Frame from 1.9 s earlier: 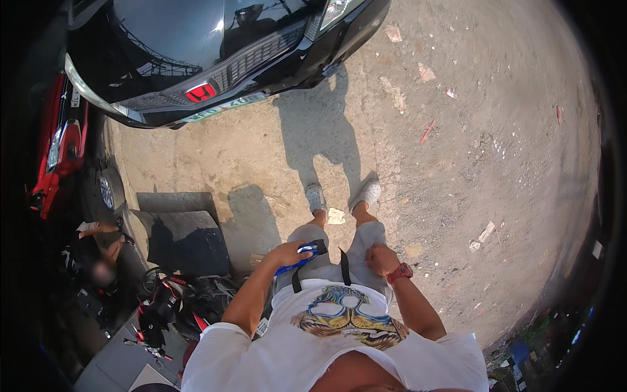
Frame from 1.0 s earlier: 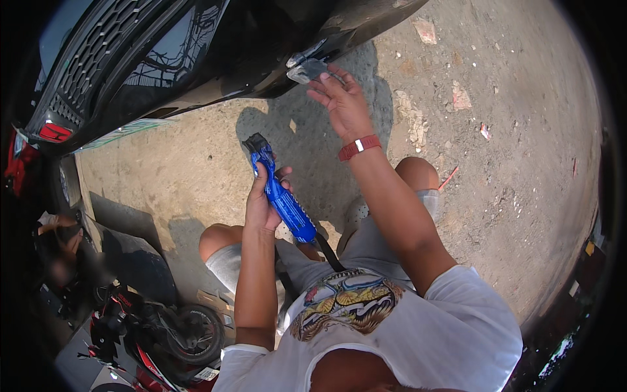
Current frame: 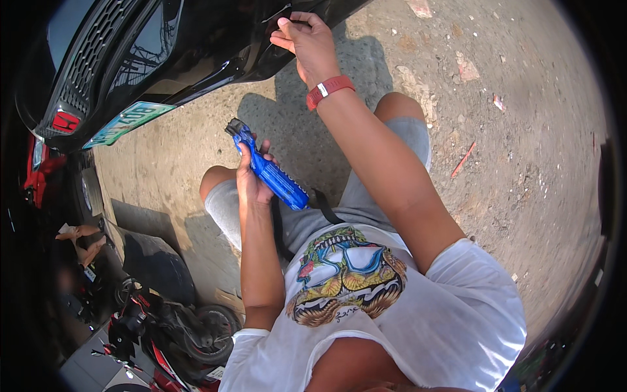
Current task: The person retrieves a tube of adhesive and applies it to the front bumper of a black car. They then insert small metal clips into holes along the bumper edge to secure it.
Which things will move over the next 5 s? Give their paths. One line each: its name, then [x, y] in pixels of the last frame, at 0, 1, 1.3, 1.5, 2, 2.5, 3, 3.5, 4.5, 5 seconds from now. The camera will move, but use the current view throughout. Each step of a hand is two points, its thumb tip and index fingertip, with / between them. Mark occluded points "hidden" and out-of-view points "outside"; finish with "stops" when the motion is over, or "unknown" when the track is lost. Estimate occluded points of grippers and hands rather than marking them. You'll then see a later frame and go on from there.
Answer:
blue adhesive tube: [271, 171] [264, 187] [260, 192] [262, 191] [262, 194] [260, 197] [263, 195] [262, 193] [266, 192] [268, 191]
small black and grey plastic bumper cover: [292, 24] [269, 26] [254, 31] [257, 25] [246, 36] [248, 31] [241, 32] [237, 40] [267, 27] [267, 19]
left hand: [239, 146]/[253, 136] [241, 162]/[253, 156] [238, 167]/[250, 162] [240, 167]/[251, 162] [237, 172]/[249, 166] [238, 174]/[250, 168] [241, 169]/[254, 164] [242, 169]/[254, 165] unknown
right hand: [283, 22]/[290, 17] [269, 20]/[274, 19] [259, 32]/[255, 21] [260, 23]/[257, 14] [250, 32]/[253, 14] [257, 30]/[266, 14] [248, 31]/[257, 11] [249, 44]/[254, 24] [266, 34]/[270, 26] [270, 26]/[276, 15]

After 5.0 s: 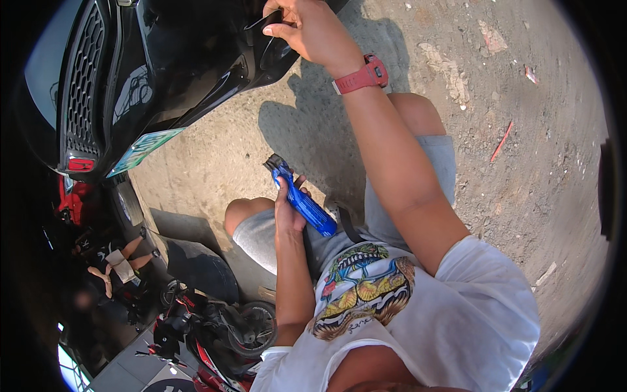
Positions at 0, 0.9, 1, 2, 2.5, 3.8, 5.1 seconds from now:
small black and grey plastic bumper cover: [263, 22] [280, 15] [273, 16] [283, 22] hidden [281, 13] [284, 17]
left hand: [277, 178]/[290, 171] [280, 179]/[294, 176] [281, 180]/[295, 177] [284, 179]/[298, 177] [281, 181]/[298, 174] [288, 176]/[302, 176] [287, 184]/[300, 182]
right hand: [268, 28]/[272, 14] [270, 30]/[289, 7] [266, 32]/[287, 7] [264, 30]/outside [266, 26]/outside [269, 26]/[296, 3] [273, 30]/[285, 5]

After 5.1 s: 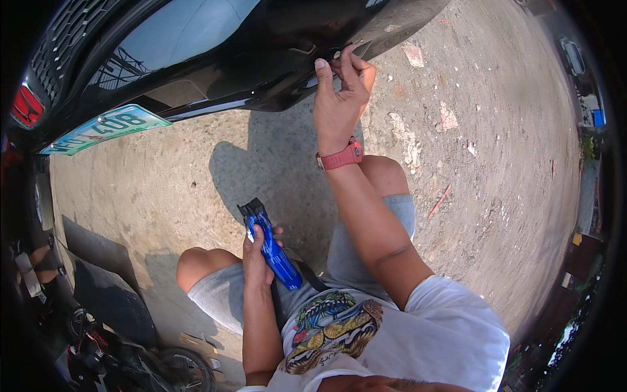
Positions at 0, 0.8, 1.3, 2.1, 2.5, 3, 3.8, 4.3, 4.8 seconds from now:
blue adhesive tube: [271, 248] [277, 245] [282, 240] stops
small black and grey plastic bumper cover: [335, 56] [337, 49] [324, 53] [319, 55] [311, 57] [313, 57] [317, 53] [323, 61] [328, 71]
left hand: [254, 225]/[265, 225] [260, 220]/[269, 220] [268, 215]/[277, 218] [271, 216]/[281, 219] stops
right hand: [317, 62]/[341, 46] [313, 54]/[317, 58] [295, 62]/[334, 50] [316, 62]/[341, 49] [313, 54]/[339, 36] [321, 59]/[338, 36] [307, 64]/[327, 51] [290, 79]/[324, 58] [305, 83]/[317, 73]

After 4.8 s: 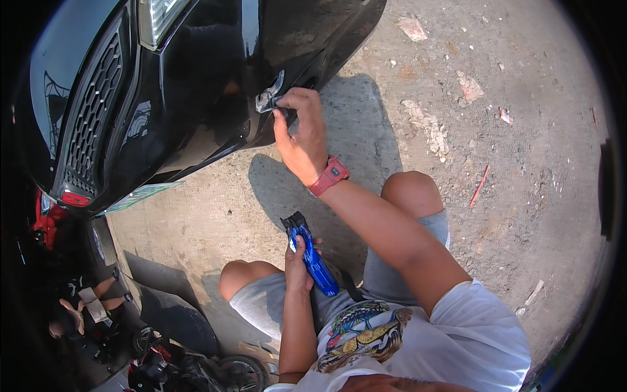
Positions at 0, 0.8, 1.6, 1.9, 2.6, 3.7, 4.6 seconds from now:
blue adhesive tube: [311, 257] [313, 255] [287, 227] [288, 227] [278, 219] [276, 233] [273, 235]
small black and grey plastic bumper cover: [278, 105] [281, 109] [291, 124] stops
left hand: [297, 235]/[306, 235] [297, 233]/[308, 233] [279, 209]/[283, 205] [282, 210]/[286, 212] [281, 215]/[279, 213] [269, 225]/[269, 217] [251, 215]/[254, 211]
right hand: [280, 113]/[284, 101] [286, 116]/[288, 92] [300, 212]/[293, 176] [299, 218]/[291, 184] [294, 222]/[286, 195] [290, 239]/[276, 205] [513, 164]/[513, 164]

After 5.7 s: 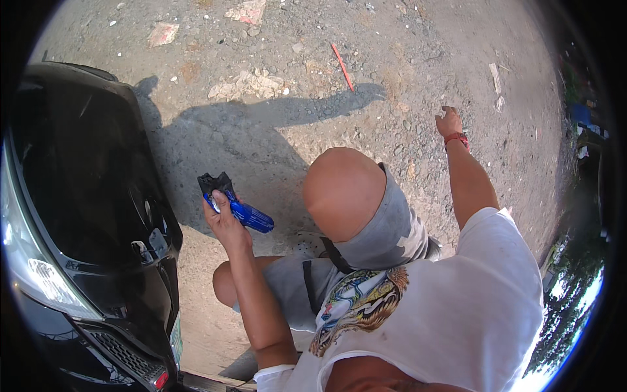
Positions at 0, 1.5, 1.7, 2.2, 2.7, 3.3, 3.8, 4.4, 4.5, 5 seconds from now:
blue adhesive tube: [236, 206] [262, 221] [234, 233] [194, 236] [188, 250] [203, 272] [207, 262] [210, 265] [211, 264] [214, 261]
thin wooden stick: hidden [347, 2] [262, 87] [175, 238] [185, 240] [189, 230] [195, 236] [191, 214] [195, 227] [201, 234]
left hand: [213, 191]/[217, 187] [234, 215]/[237, 208] [213, 221]/[219, 212] [191, 226]/[195, 216] [185, 242]/[189, 233] [205, 265]/[210, 260] [210, 257]/[214, 254] [213, 258]/[216, 256] stops
right hand: [437, 115]/[442, 104] [362, 7]/[352, 2] [278, 76]/[260, 77] [184, 228]/[180, 225] [183, 230]/[178, 229] [196, 243]/[194, 237] [200, 243]/[197, 238] [195, 215]/[190, 215] [198, 225]/[194, 225] [205, 231]/[201, 233]

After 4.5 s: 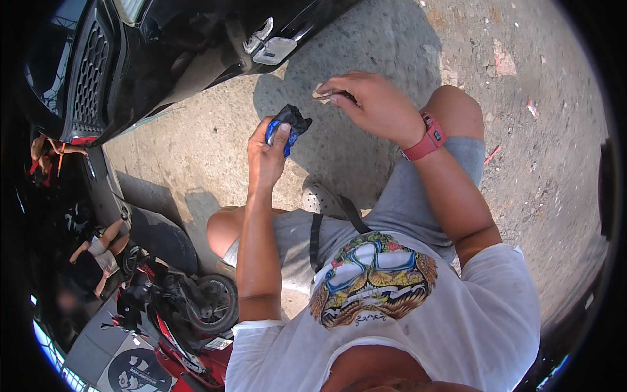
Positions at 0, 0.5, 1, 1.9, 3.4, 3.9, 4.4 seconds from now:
blue adhesive tube: [288, 128] [294, 132] [297, 132] [305, 131] [326, 124] stops
thin wooden stick: [331, 94] [324, 104] [326, 108] [332, 103] [353, 48] [358, 43] [327, 47]
left hand: [289, 124]/[290, 126] [294, 127]/[294, 128] [297, 125]/[299, 129] [304, 119]/[307, 124] [275, 59]/[266, 65] [282, 54]/[264, 53] [291, 56]/[270, 48]
right hand: [337, 98]/[331, 92] [330, 108]/[324, 103] [328, 116]/[320, 112] [341, 107]/[331, 103] [362, 57]/[357, 47] [368, 53]/[361, 42] [339, 50]/[327, 41]

